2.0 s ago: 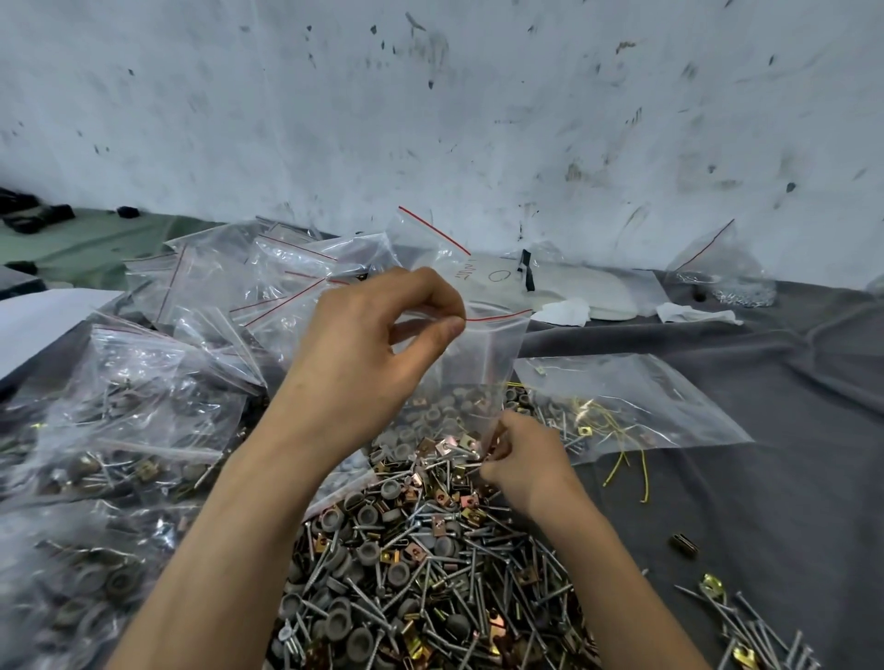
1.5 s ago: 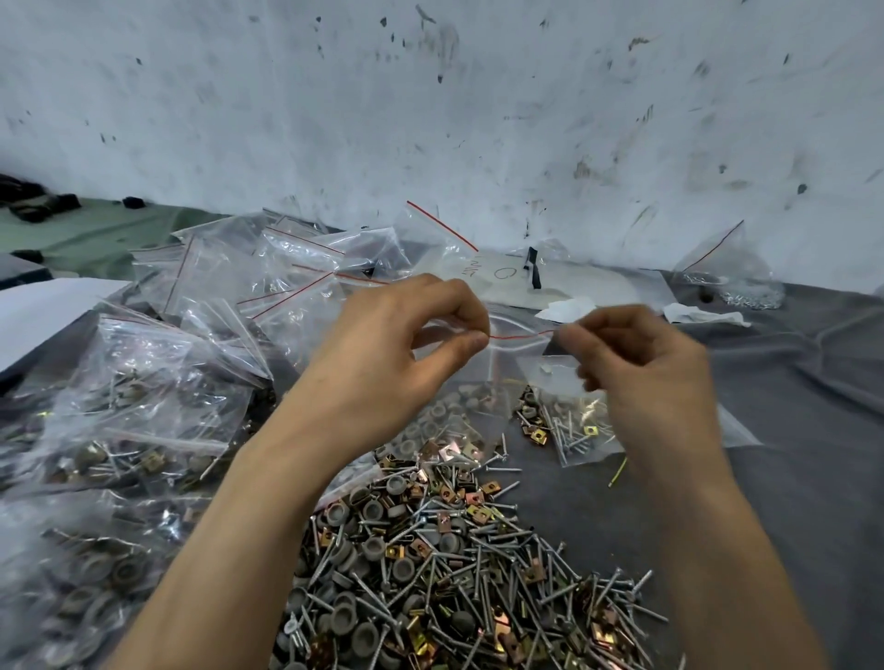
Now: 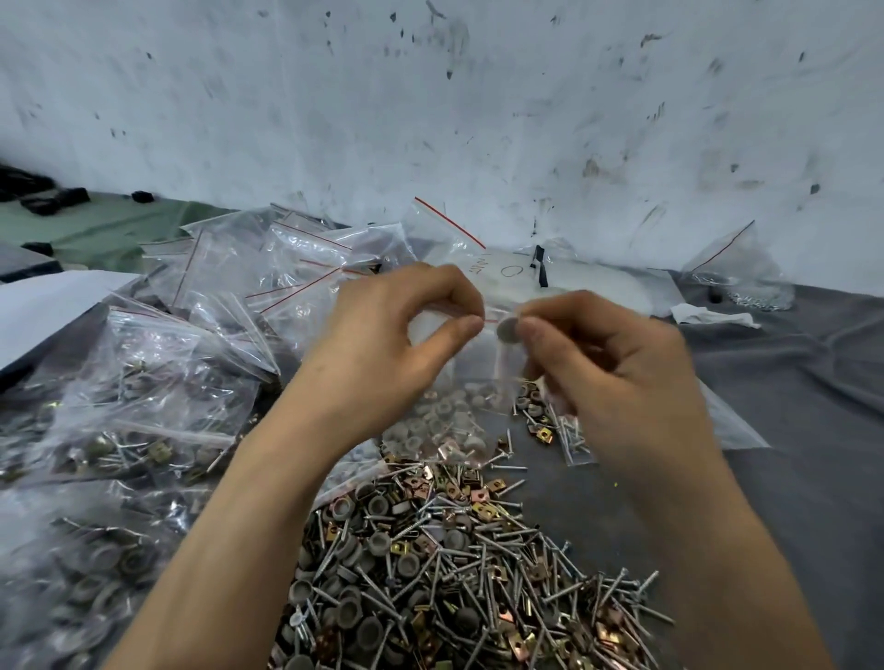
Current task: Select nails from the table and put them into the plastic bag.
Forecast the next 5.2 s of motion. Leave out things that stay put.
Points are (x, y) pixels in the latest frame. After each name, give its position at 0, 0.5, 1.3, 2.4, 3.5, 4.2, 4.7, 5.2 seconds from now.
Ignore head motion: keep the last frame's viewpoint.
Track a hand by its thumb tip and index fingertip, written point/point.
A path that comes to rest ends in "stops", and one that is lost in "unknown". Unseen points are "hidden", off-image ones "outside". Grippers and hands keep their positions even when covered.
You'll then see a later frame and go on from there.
clear zip bag with red seal line: (453, 390) (470, 392) (466, 375) (460, 387) (448, 398) (459, 398) (450, 390) (457, 394)
left hand: (480, 318)/(479, 318) (484, 318)/(485, 319) (473, 310)/(475, 311) (467, 320)/(471, 321) (472, 329)/(474, 327) (473, 332)/(472, 333) (457, 322)/(458, 326) (467, 325)/(467, 328)
right hand: (516, 330)/(497, 333) (528, 333)/(550, 375) (465, 470)/(473, 470) (545, 333)/(556, 345) (475, 363)/(487, 369) (541, 320)/(544, 347) (447, 521)/(452, 505) (518, 431)/(521, 422)

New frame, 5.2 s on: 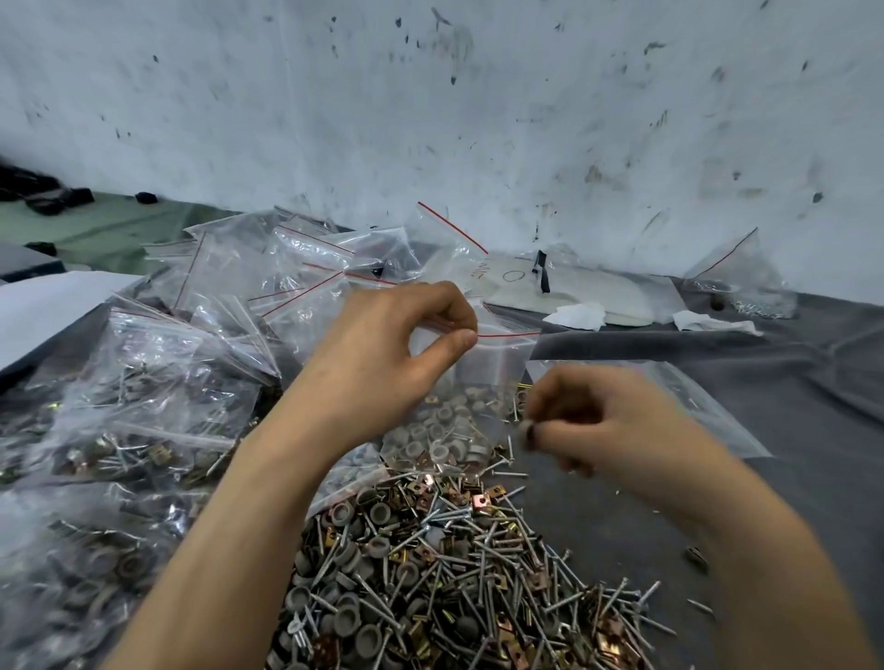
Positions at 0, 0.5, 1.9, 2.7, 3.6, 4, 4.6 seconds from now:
clear zip bag with red seal line: (459, 401) (485, 433) (436, 371) (441, 380) (430, 365) (433, 374) (480, 403)
round grey plastic cap: (526, 435) (525, 363) hidden hidden hidden hidden hidden
left hand: (469, 332)/(469, 334) (513, 367)/(514, 360) (424, 301)/(428, 306) (432, 306)/(435, 310) (415, 293)/(417, 296) (424, 300)/(428, 304) (495, 340)/(500, 339)
right hand: (520, 439)/(523, 430) (525, 356)/(521, 350) (465, 444)/(450, 436) (448, 457)/(449, 450) (454, 447)/(463, 445) (443, 455)/(448, 464) (587, 307)/(611, 308)

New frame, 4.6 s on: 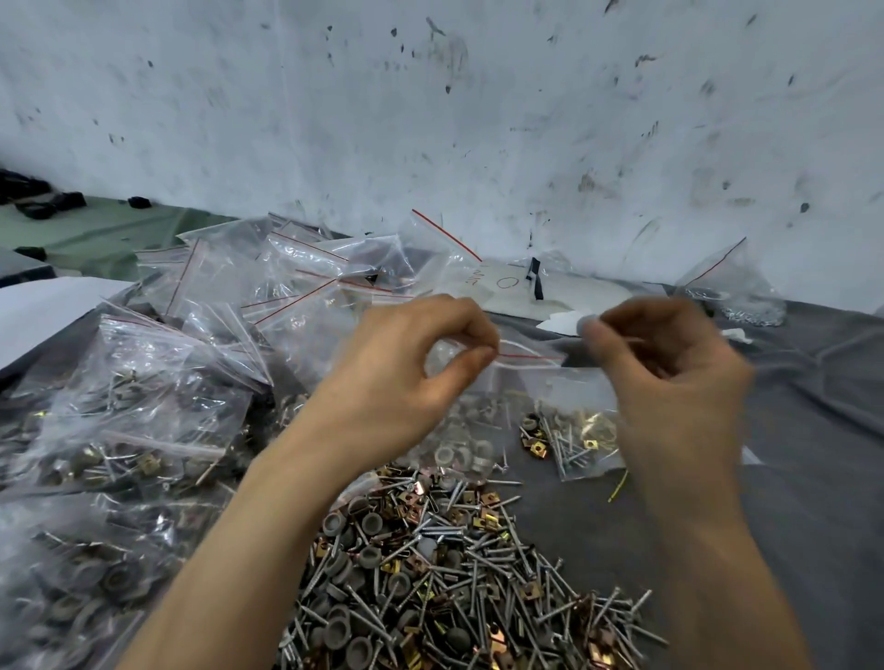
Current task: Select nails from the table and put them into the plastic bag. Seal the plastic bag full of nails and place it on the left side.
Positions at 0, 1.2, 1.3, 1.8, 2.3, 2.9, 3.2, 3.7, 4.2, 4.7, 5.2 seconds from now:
clear zip bag with red seal line: (472, 412) (523, 465) (524, 471) (519, 469) (516, 467) (514, 470) (516, 476) (510, 466) (509, 471) (503, 476) (502, 479)
left hand: (487, 349)/(492, 348) (531, 407)/(579, 347) (535, 411)/(582, 355) (534, 408)/(529, 408) (531, 405)/(529, 411) (536, 416)/(530, 414) (534, 413)/(518, 420) (529, 409)/(507, 410) (532, 416)/(527, 416) (532, 423)/(532, 428) (538, 422)/(534, 425)
right hand: (578, 317)/(601, 318) (566, 424)/(564, 391) (539, 431)/(544, 415) (530, 424)/(534, 418) (541, 426)/(554, 424) (526, 423)/(544, 425) (522, 420)/(566, 436) (564, 440)/(593, 448) (553, 439)/(573, 439) (536, 431)/(545, 427) (525, 432)/(532, 430)

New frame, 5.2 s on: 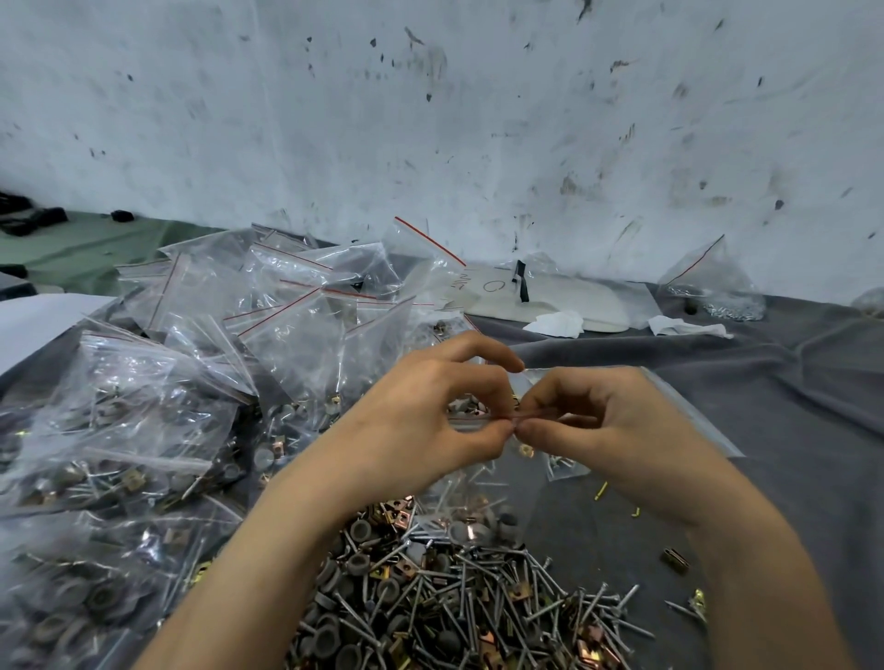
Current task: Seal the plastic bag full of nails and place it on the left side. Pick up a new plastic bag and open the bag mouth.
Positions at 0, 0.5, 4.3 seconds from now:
left hand: (518, 423)/(513, 426) (517, 435)/(509, 444) (556, 387)/(562, 384)
right hand: (505, 433)/(512, 431) (521, 460)/(540, 449) outside

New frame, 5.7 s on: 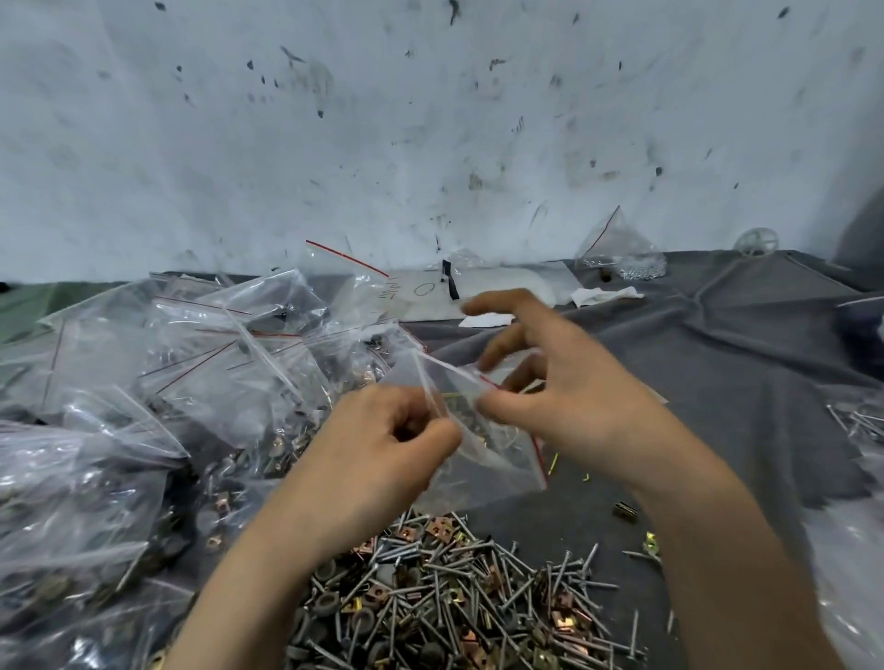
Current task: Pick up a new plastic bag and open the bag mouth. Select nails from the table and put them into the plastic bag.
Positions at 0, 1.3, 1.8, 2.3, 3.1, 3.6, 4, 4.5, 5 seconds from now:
clear zip bag with red seal line: (477, 439) (346, 375) (383, 432) (454, 433) (466, 425) (375, 414) (381, 406) (400, 406) (466, 346)
small brass clip: hidden hidden hidden (514, 328) (474, 359) hidden hidden hidden hidden
small brass clip: hidden hidden hidden hidden hidden hidden hidden (478, 395) (464, 381)
left hand: (453, 433)/(443, 461) (329, 332)/(347, 317) (353, 368)/(371, 365) (424, 387)/(433, 389) (437, 375)/(445, 378) (334, 340)/(353, 329) (346, 345)/(365, 339) (363, 364)/(398, 350) (467, 392)/(462, 376)
right hand: (476, 401)/(448, 316) (443, 455)/(425, 441) (464, 428)/(462, 416) (512, 354)/(527, 321) (475, 367)/(460, 334) (435, 498)/(447, 495) (438, 499)/(436, 497) (477, 416)/(474, 403) (469, 398)/(460, 393)

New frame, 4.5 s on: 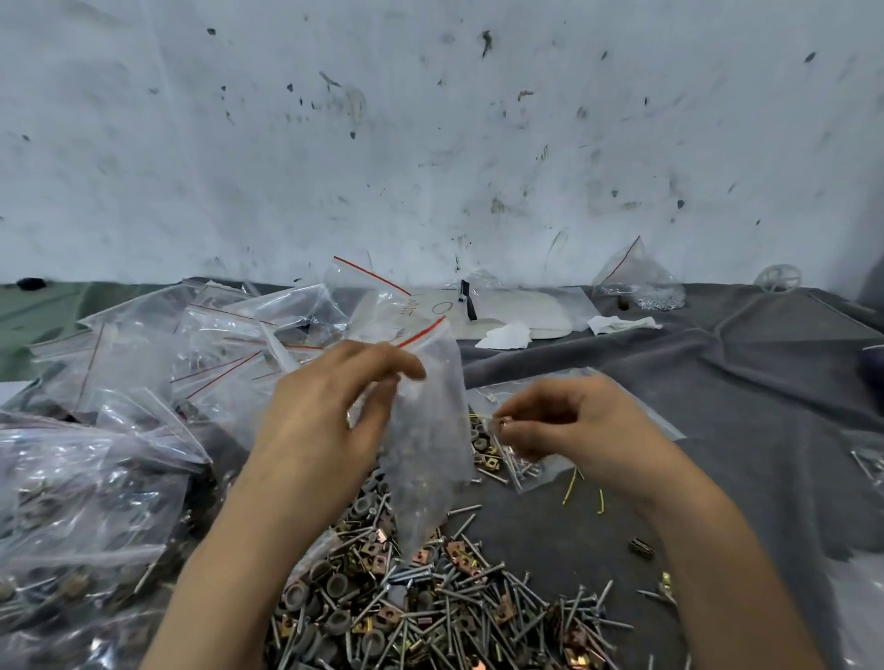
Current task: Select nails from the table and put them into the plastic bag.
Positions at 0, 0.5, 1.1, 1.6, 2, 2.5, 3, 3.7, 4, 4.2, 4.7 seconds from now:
clear zip bag with red seal line: (425, 428) (496, 374) (506, 383) (513, 390) (527, 405) (511, 479) (507, 503) (432, 453) (383, 406) (391, 419) (397, 422)
small brass clip: (500, 421) (493, 409) (490, 405) (495, 408) (507, 425) (553, 365) (542, 463) hidden hidden hidden hidden
small copper-coloured square clip: hidden hidden hidden hidden (498, 430) (511, 464) (509, 426) hidden hidden hidden hidden
left hand: (391, 384)/(427, 373) (495, 420)/(490, 403) (482, 418)/(488, 402) (482, 422)/(491, 408) (485, 437)/(503, 427) (517, 456)/(514, 448) (517, 431)/(516, 418) (428, 372)/(421, 382) (361, 343)/(355, 353) (369, 355)/(366, 367) (382, 358)/(381, 370)
right hand: (498, 441)/(496, 429) (500, 428)/(489, 421) (496, 433)/(479, 409) (505, 431)/(491, 414) (515, 442)/(497, 434) (556, 375)/(549, 366) (561, 404)/(548, 428) (528, 384)/(517, 381) (414, 552)/(413, 542) (414, 550)/(410, 549) (433, 497)/(420, 503)

